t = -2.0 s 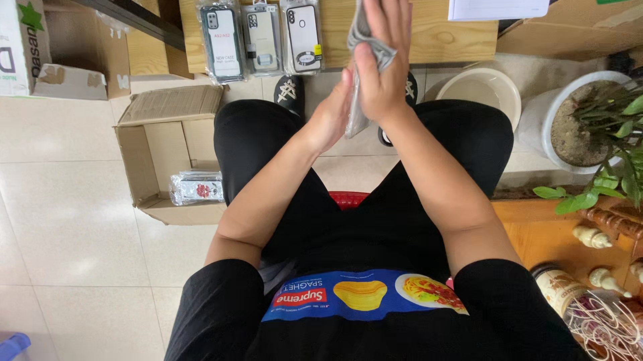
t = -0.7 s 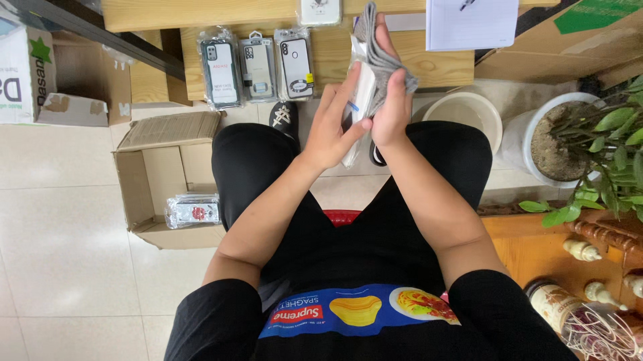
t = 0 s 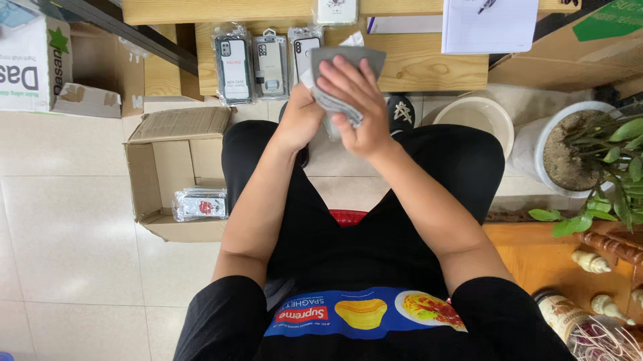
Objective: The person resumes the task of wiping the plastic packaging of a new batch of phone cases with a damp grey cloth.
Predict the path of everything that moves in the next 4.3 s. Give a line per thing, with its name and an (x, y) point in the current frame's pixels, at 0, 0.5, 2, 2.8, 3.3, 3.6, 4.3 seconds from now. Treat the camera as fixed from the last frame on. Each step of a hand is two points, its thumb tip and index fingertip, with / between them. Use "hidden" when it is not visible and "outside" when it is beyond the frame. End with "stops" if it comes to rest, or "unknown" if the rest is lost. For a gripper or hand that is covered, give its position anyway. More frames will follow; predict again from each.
folded grey cloth: (344, 80) (348, 78) (358, 78) (338, 86) (378, 81) (392, 79) (363, 86)
clear phone case in plastic bag: (332, 96) (331, 102) (342, 123) (333, 113) (345, 125) (308, 80) (333, 108)
left hand: (339, 100)/(346, 103) (341, 102)/(346, 99) (342, 125)/(350, 103) (345, 104)/(337, 53) (343, 127)/(351, 73) (285, 61)/(287, 40) (326, 87)/(335, 68)
right hand: (334, 117)/(321, 83) (347, 109)/(328, 82) (367, 103)/(344, 83) (339, 98)/(343, 64) (386, 64)/(368, 59) (423, 76)/(398, 51) (369, 108)/(354, 68)

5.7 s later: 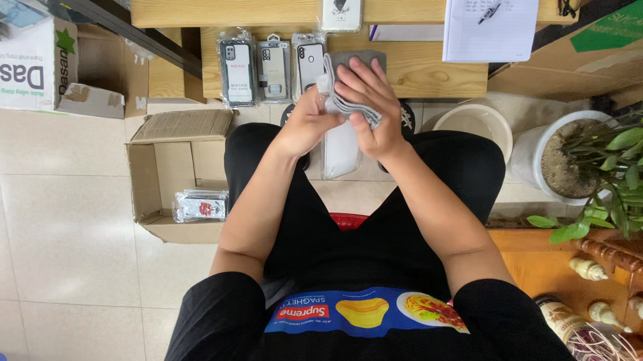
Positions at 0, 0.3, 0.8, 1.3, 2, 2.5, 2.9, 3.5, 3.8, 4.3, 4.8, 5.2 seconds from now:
folded grey cloth: (354, 86) (350, 88) (379, 89) (352, 82) (351, 86) (382, 79) (355, 106) (375, 80) (388, 72) (325, 112) (387, 59) (366, 91)
clear phone case in plastic bag: (340, 124) (339, 127) (335, 111) (338, 123) (335, 114) (349, 123) (293, 69) (341, 111) (349, 105) (324, 70) (363, 124) (314, 86)
left hand: (349, 120)/(348, 110) (344, 122)/(351, 118) (334, 99)/(329, 57) (346, 107)/(348, 66) (339, 119)/(342, 59) (349, 116)/(359, 93) (261, 49)/(270, 35) (336, 89)/(348, 71) (332, 90)/(352, 77) (297, 75)/(337, 62) (365, 107)/(384, 90) (299, 59)/(313, 76)
right hand: (356, 117)/(336, 91) (348, 119)/(326, 95) (410, 75)/(386, 65) (355, 96)/(354, 66) (353, 110)/(345, 79) (396, 66)/(393, 73) (356, 120)/(344, 103) (369, 97)/(375, 63) (406, 83)/(408, 72) (310, 153)/(304, 111) (394, 72)/(386, 40) (373, 119)/(360, 81)

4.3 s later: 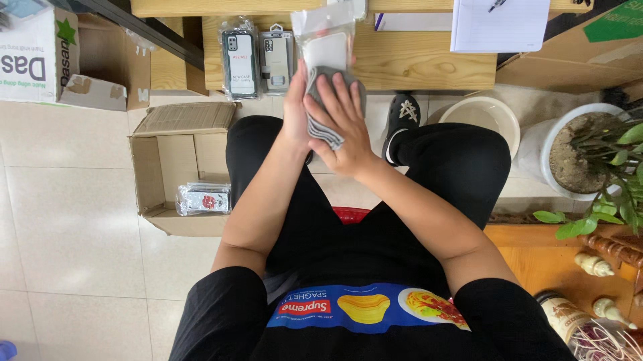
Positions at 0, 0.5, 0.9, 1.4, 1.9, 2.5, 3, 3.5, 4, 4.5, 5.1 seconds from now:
folded grey cloth: (330, 104) (394, 49) (372, 82) (365, 81) (351, 88) (361, 80) (394, 70) (354, 79) (374, 61) (392, 77) (389, 64)
clear phone case in plastic bag: (329, 60) (368, 116) (318, 77) (350, 107) (341, 94) (344, 109) (348, 103) (341, 115) (353, 119) (346, 95) (354, 105)
left hand: (301, 65)/(342, 52) (370, 99)/(390, 81) (303, 49)/(317, 67) (348, 82)/(347, 56) (359, 103)/(359, 102) (347, 115)/(361, 107) (345, 103)/(351, 57) (349, 113)/(362, 109) (351, 124)/(363, 70) (334, 90)/(336, 64) (346, 114)/(358, 57)
right hand: (313, 146)/(308, 103) (401, 63)/(394, 29) (379, 112)/(367, 72) (371, 104)/(361, 60) (342, 125)/(320, 95) (350, 107)/(342, 77) (418, 65)/(399, 71) (348, 119)/(336, 82) (376, 73)/(372, 49) (410, 60)/(406, 68) (406, 68)/(398, 55)

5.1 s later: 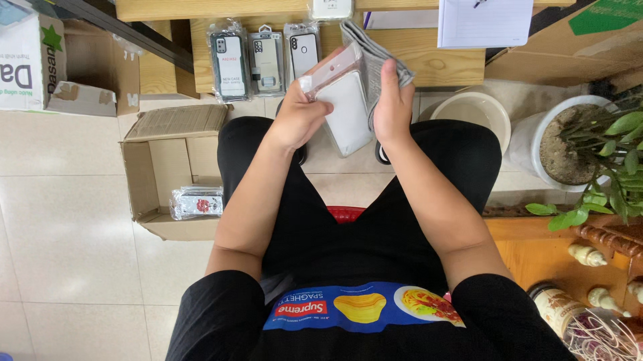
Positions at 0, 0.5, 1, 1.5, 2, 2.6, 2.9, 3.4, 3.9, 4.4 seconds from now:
folded grey cloth: (376, 62) (366, 59) (344, 87) (345, 84) (369, 85) (361, 78) (383, 46) (313, 97) (331, 115) (368, 87)
clear phone case in plastic bag: (343, 104) (349, 120) (341, 130) (338, 126) (327, 99) (335, 57) (350, 76) (295, 48) (268, 37) (304, 43)
left hand: (334, 114)/(344, 56) (347, 126)/(360, 73) (350, 104)/(351, 104) (340, 116)/(348, 105) (313, 91)/(305, 35) (339, 85)/(342, 55) (348, 107)/(358, 67) (271, 64)/(282, 38) (262, 54)/(264, 21) (326, 72)/(330, 54)
right hand: (392, 66)/(384, 54) (364, 68)/(361, 42) (331, 126)/(313, 95) (335, 113)/(321, 90) (375, 69)/(380, 74) (377, 82)/(379, 62) (369, 87)/(360, 37) (302, 150)/(283, 120) (365, 90)/(355, 92) (381, 86)/(379, 60)

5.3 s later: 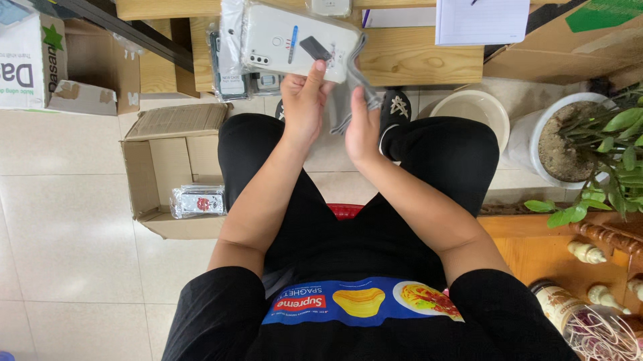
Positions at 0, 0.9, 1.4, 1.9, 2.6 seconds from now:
folded grey cloth: (350, 94) (414, 66) (419, 59) (365, 83) (318, 109)
clear phone case in plastic bag: (295, 42) outside outside hidden hidden
left hand: (321, 66)/(307, 100) outside unknown
right hand: (358, 93)/(357, 69) (459, 53)/(430, 44) (472, 44)/(443, 39) (401, 59)/(385, 62) (319, 76)/(328, 90)

